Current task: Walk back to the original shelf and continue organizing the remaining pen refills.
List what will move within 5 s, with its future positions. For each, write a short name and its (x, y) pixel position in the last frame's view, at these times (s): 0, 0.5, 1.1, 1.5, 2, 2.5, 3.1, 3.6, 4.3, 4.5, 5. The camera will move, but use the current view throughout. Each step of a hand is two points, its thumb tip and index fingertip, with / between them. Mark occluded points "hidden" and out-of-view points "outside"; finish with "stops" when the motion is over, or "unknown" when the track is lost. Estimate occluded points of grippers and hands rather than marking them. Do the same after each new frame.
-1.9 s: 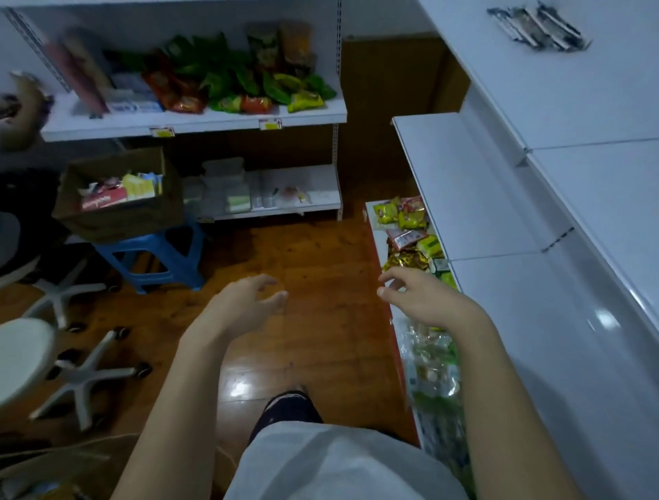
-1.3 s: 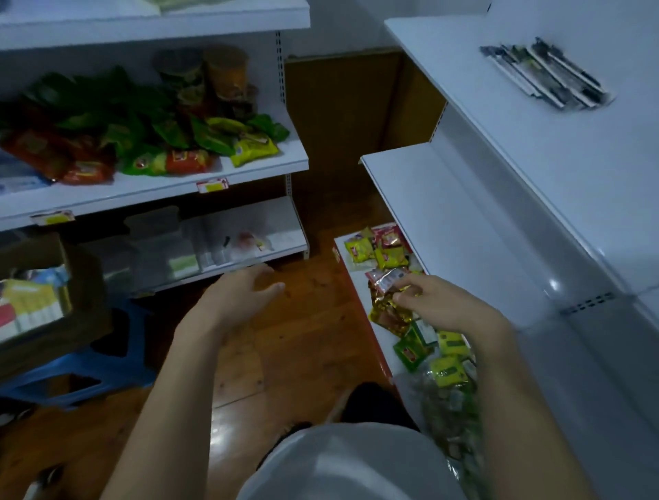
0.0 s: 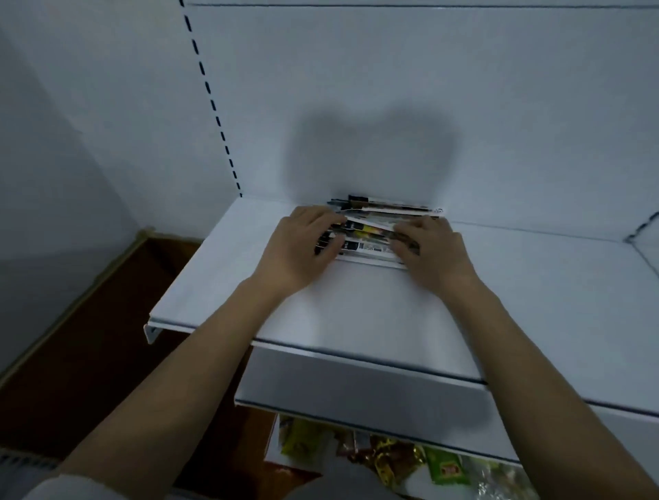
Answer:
bunch of packaged pen refills: hidden (367, 233) (360, 240) (375, 239) (362, 233) (359, 222) (364, 245) (373, 257) (372, 266) (369, 265) (370, 249)
left hand: (337, 237)/(337, 223) (336, 239)/(341, 224) (323, 239)/(339, 220) (376, 256)/(367, 218) (330, 226)/(341, 217) (327, 231)/(363, 215) (328, 239)/(346, 239) (350, 253)/(355, 244) (375, 253)/(370, 231) (371, 248)/(369, 235) (360, 232)/(361, 228)
right hand: (394, 238)/(395, 227) (400, 237)/(397, 236) (419, 253)/(409, 238) (394, 248)/(391, 247) (425, 236)/(414, 225) (422, 245)/(411, 238) (426, 250)/(413, 231) (411, 273)/(398, 249) (406, 267)/(391, 249) (386, 267)/(374, 247) (399, 262)/(392, 245)

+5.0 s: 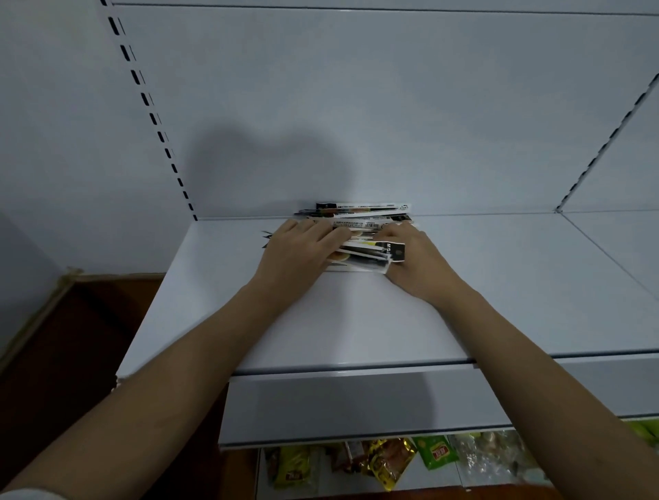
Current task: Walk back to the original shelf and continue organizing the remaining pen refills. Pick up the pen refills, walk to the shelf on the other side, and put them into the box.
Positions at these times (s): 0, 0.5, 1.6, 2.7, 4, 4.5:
bunch of packaged pen refills: (352, 253) (356, 252) (430, 243) outside outside outside
left hand: (344, 236)/(342, 232) (360, 246)/(349, 226) (429, 256)/(424, 239) outside outside outside
right hand: (381, 261)/(371, 245) (374, 253)/(359, 239) (502, 243)/(470, 251) outside outside outside

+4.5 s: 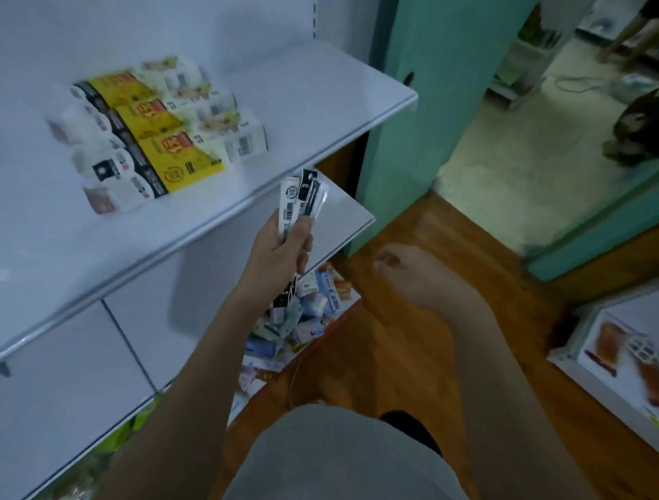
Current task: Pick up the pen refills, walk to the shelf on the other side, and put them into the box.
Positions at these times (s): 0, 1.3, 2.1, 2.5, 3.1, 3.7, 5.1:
bunch of packaged pen refills: (295, 229) outside outside outside outside outside (18, 45)
yellow and white pen refill box: (154, 116) (152, 118) (135, 73) (129, 56) (128, 48) (120, 53) (97, 65)
left hand: (304, 217)/(305, 235) outside outside outside outside outside (21, 38)/(28, 48)
right hand: (375, 257)/(371, 259) (94, 86)/(84, 82) (93, 67)/(60, 20) (96, 53)/outside (84, 45)/outside (75, 49)/outside (61, 92)/(32, 47)

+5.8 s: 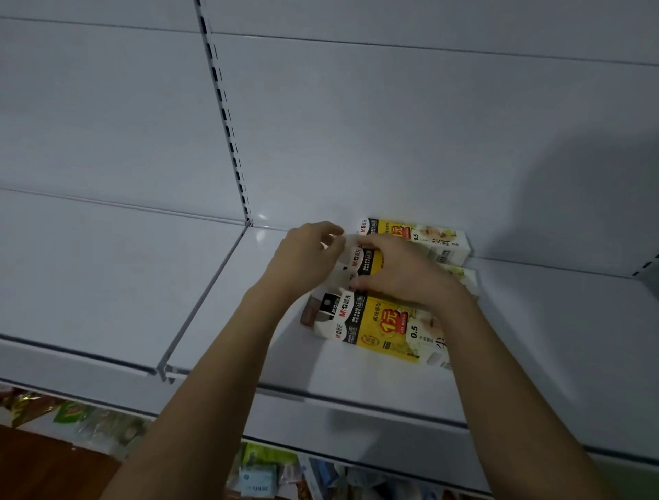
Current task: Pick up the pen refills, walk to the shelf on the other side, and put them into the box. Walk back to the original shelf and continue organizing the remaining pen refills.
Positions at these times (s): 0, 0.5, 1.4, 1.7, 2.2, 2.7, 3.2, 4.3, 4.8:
yellow and white pen refill box: (391, 270) (428, 297) hidden hidden hidden hidden hidden hidden hidden
left hand: (342, 235)/(344, 233) (173, 360)/(162, 344) outside outside outside outside outside outside outside
right hand: (348, 280)/(353, 241) (262, 335)/(258, 329) outside outside outside outside outside outside outside

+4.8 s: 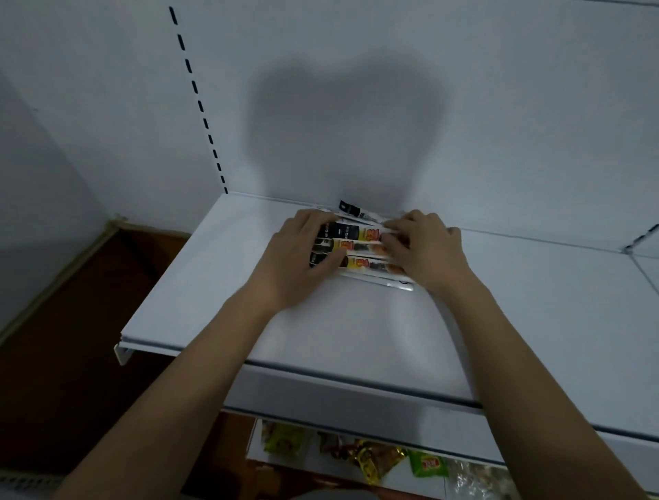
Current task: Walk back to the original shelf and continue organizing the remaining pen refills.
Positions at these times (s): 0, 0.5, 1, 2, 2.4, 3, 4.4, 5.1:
bunch of packaged pen refills: (366, 215) (376, 225) (388, 206) (336, 226) (356, 222) (355, 237) (337, 227) (374, 245)
left hand: (342, 247)/(334, 220) (357, 259)/(353, 237) (346, 237)/(347, 216) (314, 234)/(332, 217) (320, 232)/(344, 216) (342, 245)/(347, 221) (291, 243)/(316, 215) (362, 253)/(351, 219)
right hand: (386, 231)/(383, 225) (395, 232)/(390, 226) (417, 219)/(414, 214) (389, 253)/(391, 249) (402, 229)/(409, 231) (392, 243)/(393, 227) (405, 231)/(398, 229) (392, 255)/(385, 238)

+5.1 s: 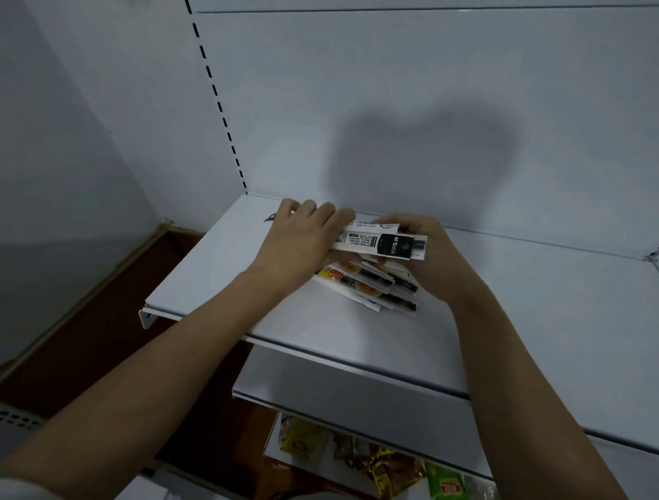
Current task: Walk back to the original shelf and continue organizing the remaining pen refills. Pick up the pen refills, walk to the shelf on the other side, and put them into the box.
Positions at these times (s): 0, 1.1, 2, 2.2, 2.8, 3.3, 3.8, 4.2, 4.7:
bunch of packaged pen refills: (360, 238) (484, 431) hidden hidden hidden hidden hidden hidden outside
left hand: (350, 246)/(340, 214) (499, 473)/(466, 472) unknown
right hand: (374, 247)/(367, 231) outside unknown

